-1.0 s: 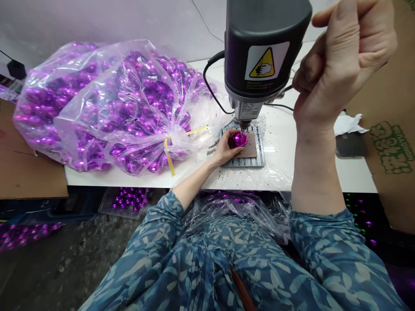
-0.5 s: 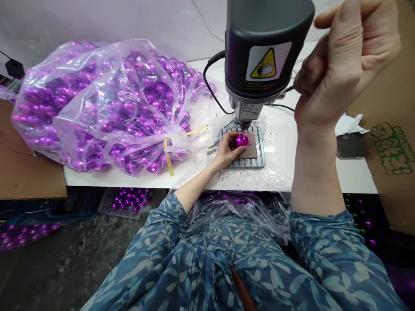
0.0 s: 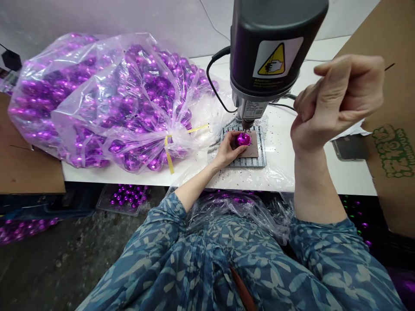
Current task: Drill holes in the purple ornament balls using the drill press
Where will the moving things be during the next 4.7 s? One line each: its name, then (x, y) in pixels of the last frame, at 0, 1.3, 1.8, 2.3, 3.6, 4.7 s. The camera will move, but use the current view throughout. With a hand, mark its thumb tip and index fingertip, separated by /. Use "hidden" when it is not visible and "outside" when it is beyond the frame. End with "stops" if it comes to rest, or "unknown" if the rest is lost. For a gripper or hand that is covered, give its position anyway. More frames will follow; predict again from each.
shiny purple ornament ball: (243, 139) (240, 167) hidden hidden hidden hidden
drill press feed lever: (293, 98) (299, 83) (301, 75) (301, 82) (301, 86) (296, 93)
left hand: (249, 146)/(241, 134) (227, 157)/(226, 151) unknown
right hand: (350, 59)/(316, 73) outside/(332, 21) outside/(330, 17) outside/(326, 19) outside/(325, 27) (360, 39)/(316, 64)

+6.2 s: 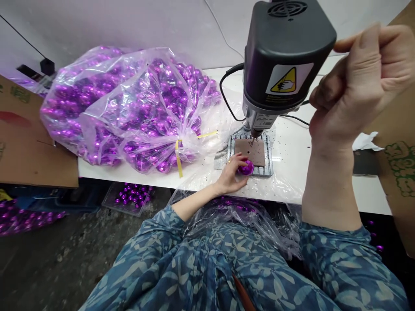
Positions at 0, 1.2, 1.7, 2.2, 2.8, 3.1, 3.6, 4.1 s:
shiny purple ornament ball: (246, 167) (229, 220) stops
shiny purple ornament ball: hidden (228, 132) (242, 144) (248, 146) (250, 149) stops
drill press feed lever: (307, 102) (306, 102) (306, 105) (306, 105) (305, 106) (301, 113) (299, 117) (303, 111)
left hand: (249, 177)/(247, 167) (224, 128)/(226, 129) (245, 145)/(240, 138) (252, 152)/(246, 139) (255, 156)/(249, 143) stops
right hand: (400, 19)/(337, 51) (390, 20)/(340, 53) (385, 26)/(337, 54) (400, 28)/(336, 57) (375, 42)/(330, 66) (353, 91)/(322, 101) (339, 125)/(314, 123) (358, 68)/(330, 81)

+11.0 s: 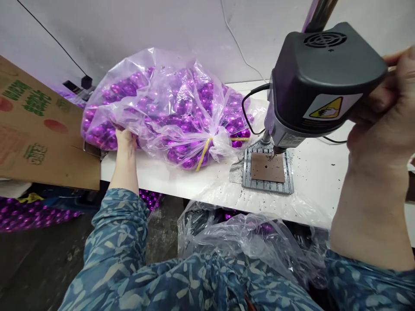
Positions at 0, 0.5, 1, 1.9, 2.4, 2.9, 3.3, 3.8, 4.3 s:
shiny purple ornament ball: hidden hidden hidden (235, 148) (235, 146) (245, 151) (261, 158) (267, 162) (267, 163)
drill press feed lever: hidden hidden hidden hidden hidden (340, 119) (341, 121) (341, 121) (338, 134)
left hand: (138, 126)/(127, 120) (149, 131)/(141, 115) (219, 150)/(221, 154) (220, 155)/(219, 153) (237, 152)/(238, 146) (241, 148)/(242, 146) (263, 157)/(257, 150) (268, 170)/(264, 156) (268, 170)/(265, 156)

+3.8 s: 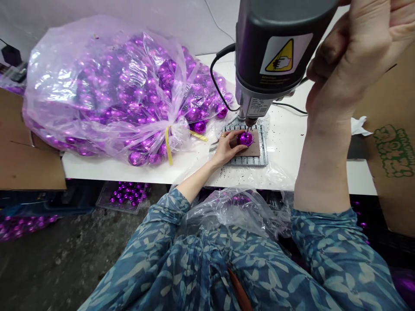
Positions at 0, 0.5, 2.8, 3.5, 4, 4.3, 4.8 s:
shiny purple ornament ball: hidden hidden hidden (219, 112) (231, 132) (239, 134) (242, 139)
drill press feed lever: (305, 79) (298, 90) (303, 85) (302, 85) stops
left hand: (246, 145)/(243, 132) (247, 146)/(244, 132) (228, 190)/(225, 193) (223, 110)/(221, 102) (229, 135)/(230, 124) (241, 143)/(239, 125) (245, 148)/(242, 132)
right hand: outside/(345, 2) outside/(328, 49) outside/(337, 23) outside/(333, 27) outside/(331, 22) outside/(329, 25) outside/(327, 32)

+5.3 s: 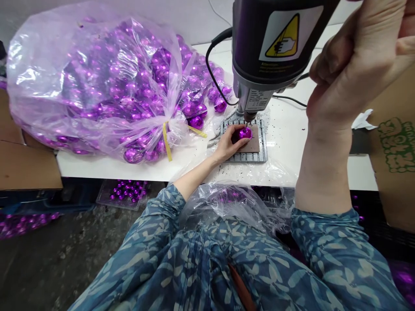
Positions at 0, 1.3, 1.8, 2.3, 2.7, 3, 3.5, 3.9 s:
shiny purple ornament ball: hidden hidden hidden hidden (196, 111) (224, 126) (236, 127) (225, 130)
drill press feed lever: (305, 76) (296, 95) (305, 77) (310, 67) (311, 67) (308, 68) stops
left hand: (249, 140)/(244, 127) (249, 139)/(243, 128) (250, 139)/(242, 128) (241, 207)/(233, 201) (204, 125)/(206, 117) (225, 125)/(221, 119) (235, 121)/(235, 119) (222, 120)/(223, 125)
right hand: outside/(350, 2) (339, 103)/(315, 105) outside/(348, 12) outside outside outside outside outside

